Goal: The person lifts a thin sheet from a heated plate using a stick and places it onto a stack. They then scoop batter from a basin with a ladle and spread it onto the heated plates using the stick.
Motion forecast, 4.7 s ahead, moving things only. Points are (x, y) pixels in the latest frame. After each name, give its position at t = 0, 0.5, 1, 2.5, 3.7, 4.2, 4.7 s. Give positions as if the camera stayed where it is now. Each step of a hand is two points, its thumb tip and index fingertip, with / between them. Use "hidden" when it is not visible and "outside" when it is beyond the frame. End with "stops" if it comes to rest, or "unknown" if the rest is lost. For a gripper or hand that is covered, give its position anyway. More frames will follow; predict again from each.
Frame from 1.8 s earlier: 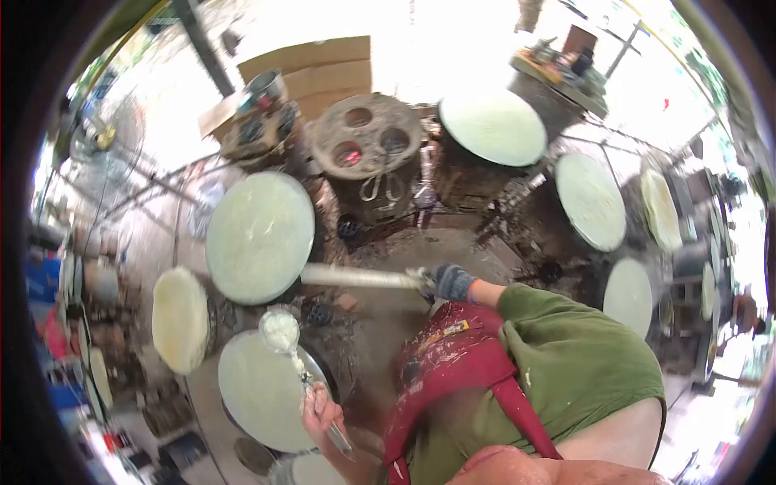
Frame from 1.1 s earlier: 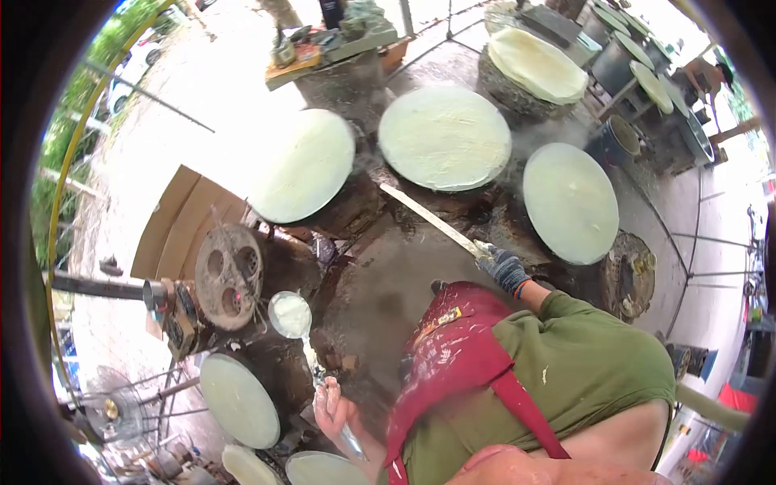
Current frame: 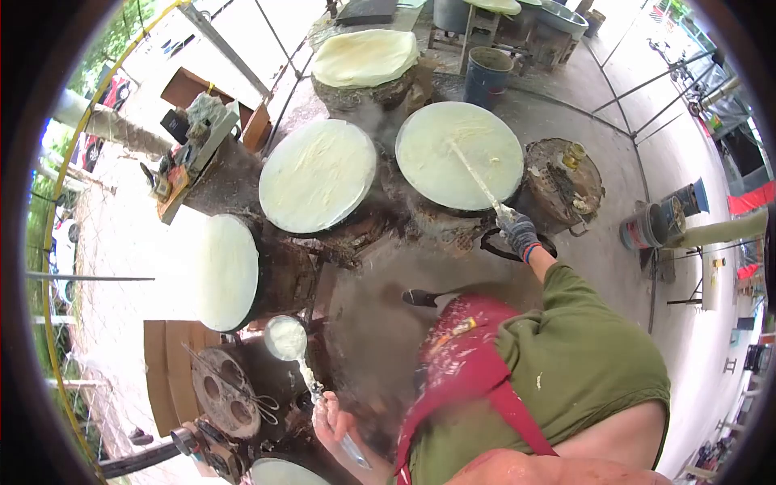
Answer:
metal ladle: (308, 376) (391, 363) (442, 337) (458, 332) (495, 258) (466, 363) outside
long wooden spreading stick: (479, 179) (501, 146) (502, 151) (527, 196) (631, 242) (491, 205) (503, 437)
left hand: (314, 407)/(325, 398) (403, 397)/(413, 381) (454, 374)/(465, 356) (465, 367)/(477, 352) (490, 288)/(504, 279) (492, 393)/(496, 376) (603, 470)/(596, 465)
right hand: (498, 218)/(499, 209) (530, 188)/(531, 174) (535, 193)/(533, 185) (554, 240)/(556, 229) (628, 273)/(628, 275) (556, 241)/(541, 228) (539, 379)/(525, 382)

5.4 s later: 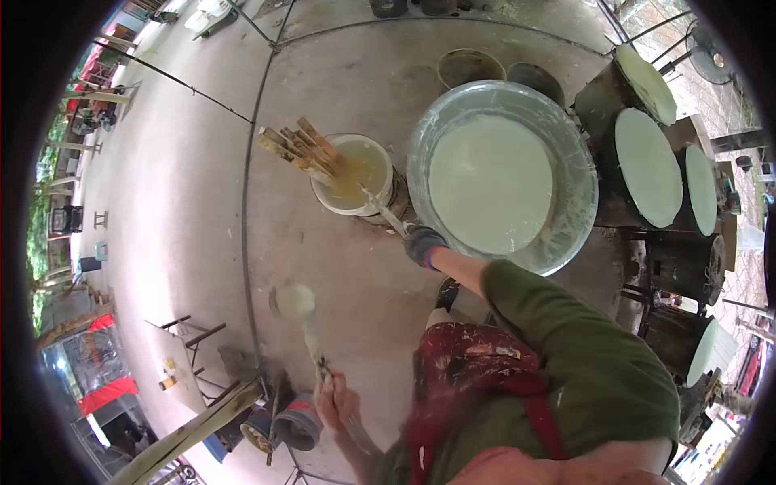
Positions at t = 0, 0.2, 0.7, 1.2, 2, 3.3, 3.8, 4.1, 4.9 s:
metal ladle: (312, 343) (316, 371) (341, 338) (530, 297) (489, 210) (523, 237) (555, 238) (562, 257) (572, 251)
long wooden spreading stick: (388, 215) (368, 197) (397, 240) (573, 269) (507, 186) (543, 220) (568, 227) (581, 256) (594, 251)
yellow plastic scraper: hidden hidden hidden hidden hidden (464, 148) (465, 112) (556, 163) (553, 163)
left hand: (323, 380)/(335, 370) (329, 402)/(334, 387) (351, 368)/(360, 362) (541, 304)/(536, 296) (352, 166)/(349, 157) (451, 163)/(449, 153) (463, 116)/(460, 114) (557, 163)/(554, 163) (549, 162)/(550, 162)
right hand: (407, 239)/(410, 234) (384, 226)/(386, 223) (433, 278)/(435, 272) (561, 346)/(554, 330) (500, 238)/(496, 241) (522, 268)/(516, 268) (547, 269)/(543, 265) (551, 291)/(551, 287) (557, 277)/(555, 276)

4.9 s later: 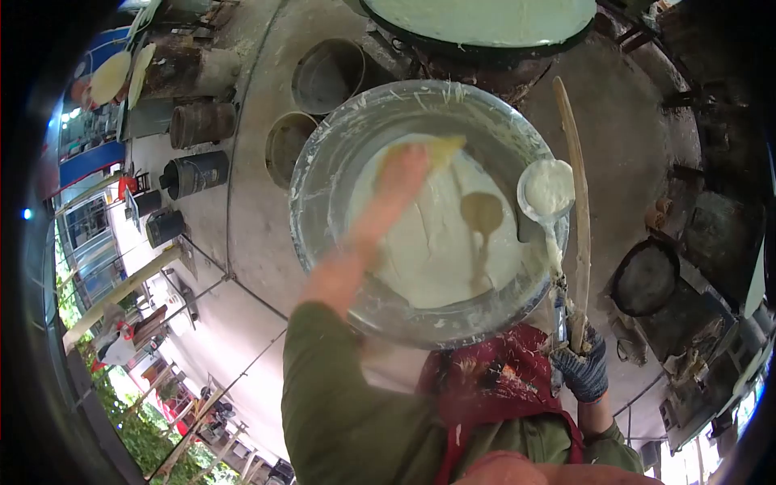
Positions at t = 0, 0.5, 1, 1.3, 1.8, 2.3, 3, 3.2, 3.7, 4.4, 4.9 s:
metal ladle: (555, 255) (557, 257) (578, 271) (575, 266) (542, 290) (514, 336) (563, 398) (622, 419) (588, 378) (491, 246) (574, 345)
long wooden spreading stick: (581, 206) (584, 212) (593, 222) (594, 218) (552, 255) (507, 296) (548, 401) (604, 446) (715, 239) (632, 235) (617, 316)
yellow plastic scraper: (424, 154) (362, 241) (494, 281) (482, 218) (443, 260) (357, 359) hidden hidden hidden hidden hidden
left hand: (420, 164)/(421, 156) (352, 255)/(353, 250) (497, 271)/(498, 271) (483, 214)/(488, 212) (436, 277)/(434, 257) (350, 362)/(340, 359) (562, 396)/(560, 377) (605, 428)/(601, 401) (585, 403)/(592, 385) (497, 261)/(498, 273) (560, 368)/(577, 368)
right hand: (554, 350)/(560, 317) (567, 346)/(566, 325) (597, 354)/(589, 317) (591, 351)/(588, 309) (555, 354)/(555, 325) (525, 381)/(525, 357) (576, 423)/(573, 402) (619, 432)/(624, 410) (705, 324)/(712, 303) (667, 295)/(670, 264) (665, 352)/(664, 338)

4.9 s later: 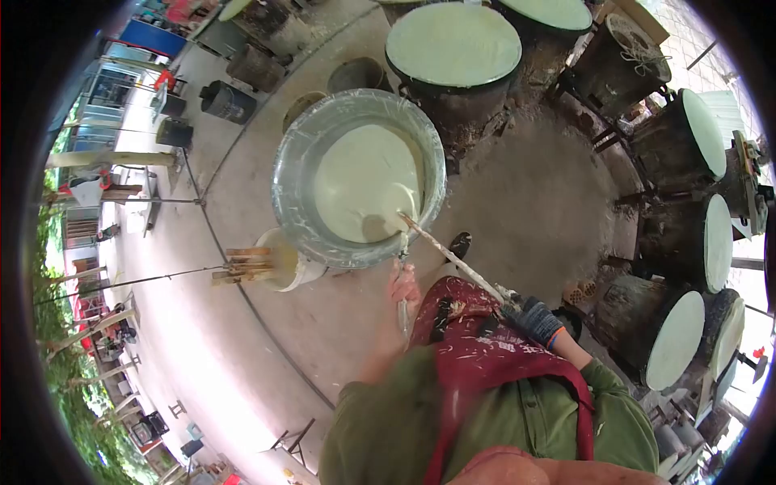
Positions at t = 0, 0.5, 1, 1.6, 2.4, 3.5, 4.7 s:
metal ladle: (404, 249) (264, 195) (554, 138) (741, 185) (752, 160) hidden (754, 213)
long wooden spreading stick: (452, 257) (516, 183) (623, 190) (721, 211) (759, 216) (724, 391) (720, 278)
thin round cooked sheet: (718, 242) (718, 242) (718, 242) (719, 247) (737, 240) (724, 337) (728, 336)
left hand: (390, 267)/(403, 272) (255, 210)/(271, 207) (526, 132)/(538, 153) (738, 178)/(741, 197) (749, 151)/(750, 162) unknown
right hand: (503, 317)/(504, 305) (548, 273)/(555, 244) (612, 257)/(622, 246) (721, 253)/(722, 249) (754, 256)/(758, 255) (721, 370)/(717, 380) (713, 268)/(710, 275)

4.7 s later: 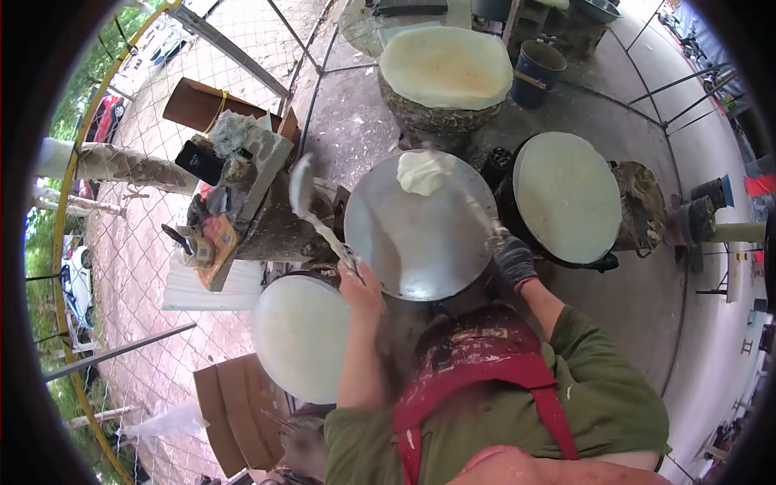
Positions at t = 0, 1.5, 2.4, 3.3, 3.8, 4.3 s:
metal ladle: (324, 230) (372, 325) (364, 319) (427, 320) (369, 404) (419, 387)
long wooden spreading stick: (467, 198) (424, 176) (407, 233) (448, 262) (451, 238) (463, 241)
left hand: (360, 262)/(355, 254) (402, 338)/(406, 341) (390, 332)/(389, 337) (441, 355)/(436, 348) (397, 420)/(399, 418) (448, 400)/(452, 396)
right hand: (491, 241)/(494, 232) (470, 199)/(461, 196) (467, 215)/(455, 208) (483, 304)/(473, 296) (472, 288)/(473, 289) (498, 278)/(490, 268)

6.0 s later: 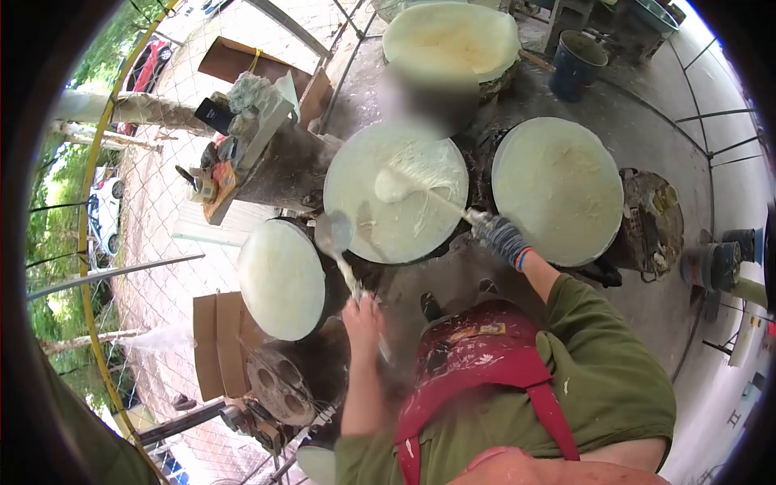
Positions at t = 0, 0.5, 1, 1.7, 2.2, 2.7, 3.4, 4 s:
metal ladle: (348, 273) (375, 226) (352, 284) (282, 435) (304, 476) (336, 483) (307, 483) outside
long wooden spreading stick: (430, 194) (425, 219) (414, 228) (318, 281) (234, 282) (206, 262) (288, 270) (234, 316)
round griddle plate with a thin sheet: (281, 279) (281, 279) (281, 279) (281, 279) (261, 305) (249, 297) (280, 287) (266, 301)
left hand: (366, 293)/(374, 297) (385, 237)/(387, 238) (355, 291)/(359, 290) (291, 448)/(298, 446) outside/(320, 483) outside outside outside
right hand: (473, 225)/(471, 222) (455, 270)/(454, 265) (448, 252)/(442, 252) (365, 318)/(366, 313) (284, 324)/(282, 314) (250, 289)/(250, 283) (335, 301)/(338, 298) (280, 347)/(283, 341)

